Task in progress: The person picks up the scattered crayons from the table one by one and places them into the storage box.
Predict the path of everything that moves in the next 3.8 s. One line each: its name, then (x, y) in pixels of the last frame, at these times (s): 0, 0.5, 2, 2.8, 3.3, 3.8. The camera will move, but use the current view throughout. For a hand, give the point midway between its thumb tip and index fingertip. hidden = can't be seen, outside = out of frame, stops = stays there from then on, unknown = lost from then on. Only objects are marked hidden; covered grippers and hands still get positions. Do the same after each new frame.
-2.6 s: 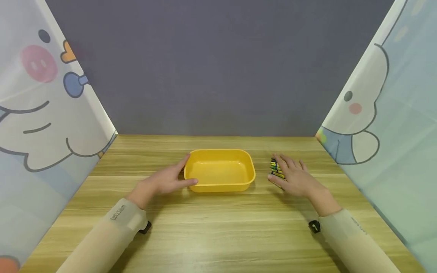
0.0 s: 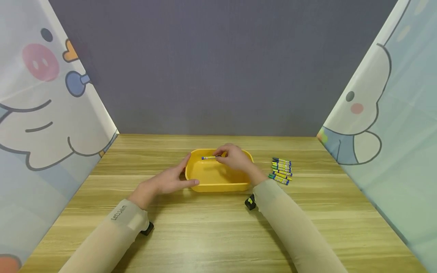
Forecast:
teal crayon in yellow wrapper: (210, 158) (203, 158) (202, 167) stops
right hand: (213, 159) (205, 160) (204, 168) (211, 155) (262, 149) (287, 157)

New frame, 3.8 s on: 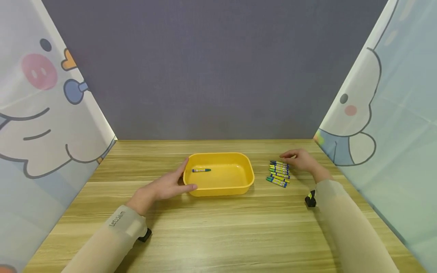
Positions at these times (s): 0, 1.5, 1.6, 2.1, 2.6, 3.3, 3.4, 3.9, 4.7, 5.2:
blue crayon in yellow wrapper: (279, 162) (282, 159) (278, 156) (250, 153) (218, 160) (200, 171) stops
right hand: (284, 159) (287, 160) (282, 157) (254, 156) (220, 162) (202, 173) (201, 173) (202, 175) (201, 172) (227, 156)

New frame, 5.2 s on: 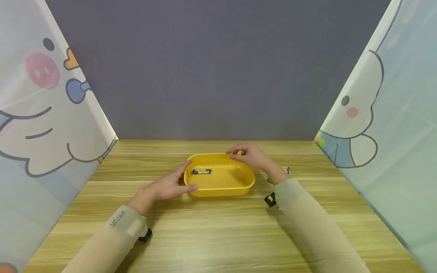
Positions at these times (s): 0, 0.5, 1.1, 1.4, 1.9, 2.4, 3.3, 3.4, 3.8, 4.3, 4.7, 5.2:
navy crayon in yellow wrapper: (280, 166) (280, 166) (280, 166) (282, 166) (286, 167) (278, 158) (224, 156) (218, 158) (204, 167) (202, 174) stops
right hand: (228, 156) (271, 160) (285, 165) (288, 165) (293, 167) (283, 160) (227, 157) (222, 159) (206, 169) (202, 175) stops

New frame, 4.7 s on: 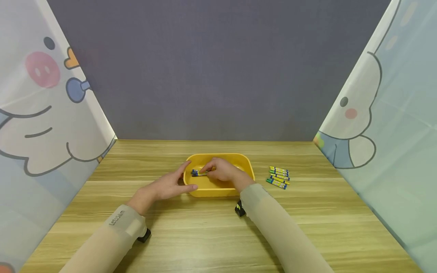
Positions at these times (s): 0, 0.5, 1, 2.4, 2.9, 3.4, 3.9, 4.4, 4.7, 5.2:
yellow crayon: (279, 168) (279, 168) (279, 168) (279, 168) (279, 168) (284, 169) (281, 165) (257, 156) (235, 157) (206, 167)
right hand: (201, 177) (200, 177) (200, 177) (272, 162) (282, 169) (289, 169) (286, 167) (262, 159) (240, 159) (214, 171)

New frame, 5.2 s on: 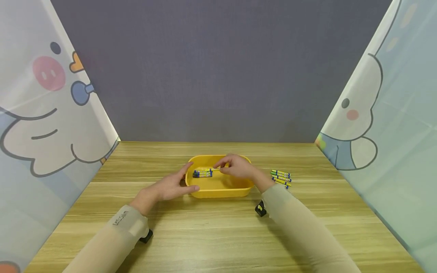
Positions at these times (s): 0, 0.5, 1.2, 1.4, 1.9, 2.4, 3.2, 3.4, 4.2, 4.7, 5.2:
yellow crayon: (208, 168) (202, 177) stops
lemon-yellow crayon: (281, 172) (281, 172) (281, 172) (281, 172) (281, 172) (281, 172) (281, 172) (281, 172) (279, 165) (252, 160) (223, 167)
right hand: (216, 172) (203, 179) (202, 180) (202, 180) (205, 174) (241, 157) (286, 173) (287, 175) (285, 167) (258, 163) (227, 169)

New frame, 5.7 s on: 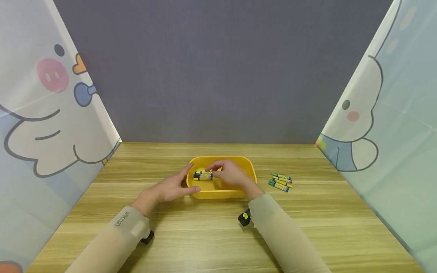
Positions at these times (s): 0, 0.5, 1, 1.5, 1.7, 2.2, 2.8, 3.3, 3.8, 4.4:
lemon-yellow crayon: (206, 172) (202, 179) stops
right hand: (208, 175) (205, 181) (204, 182) (204, 180) (205, 173) (237, 159) (281, 171) (287, 174) (289, 176) (290, 172)

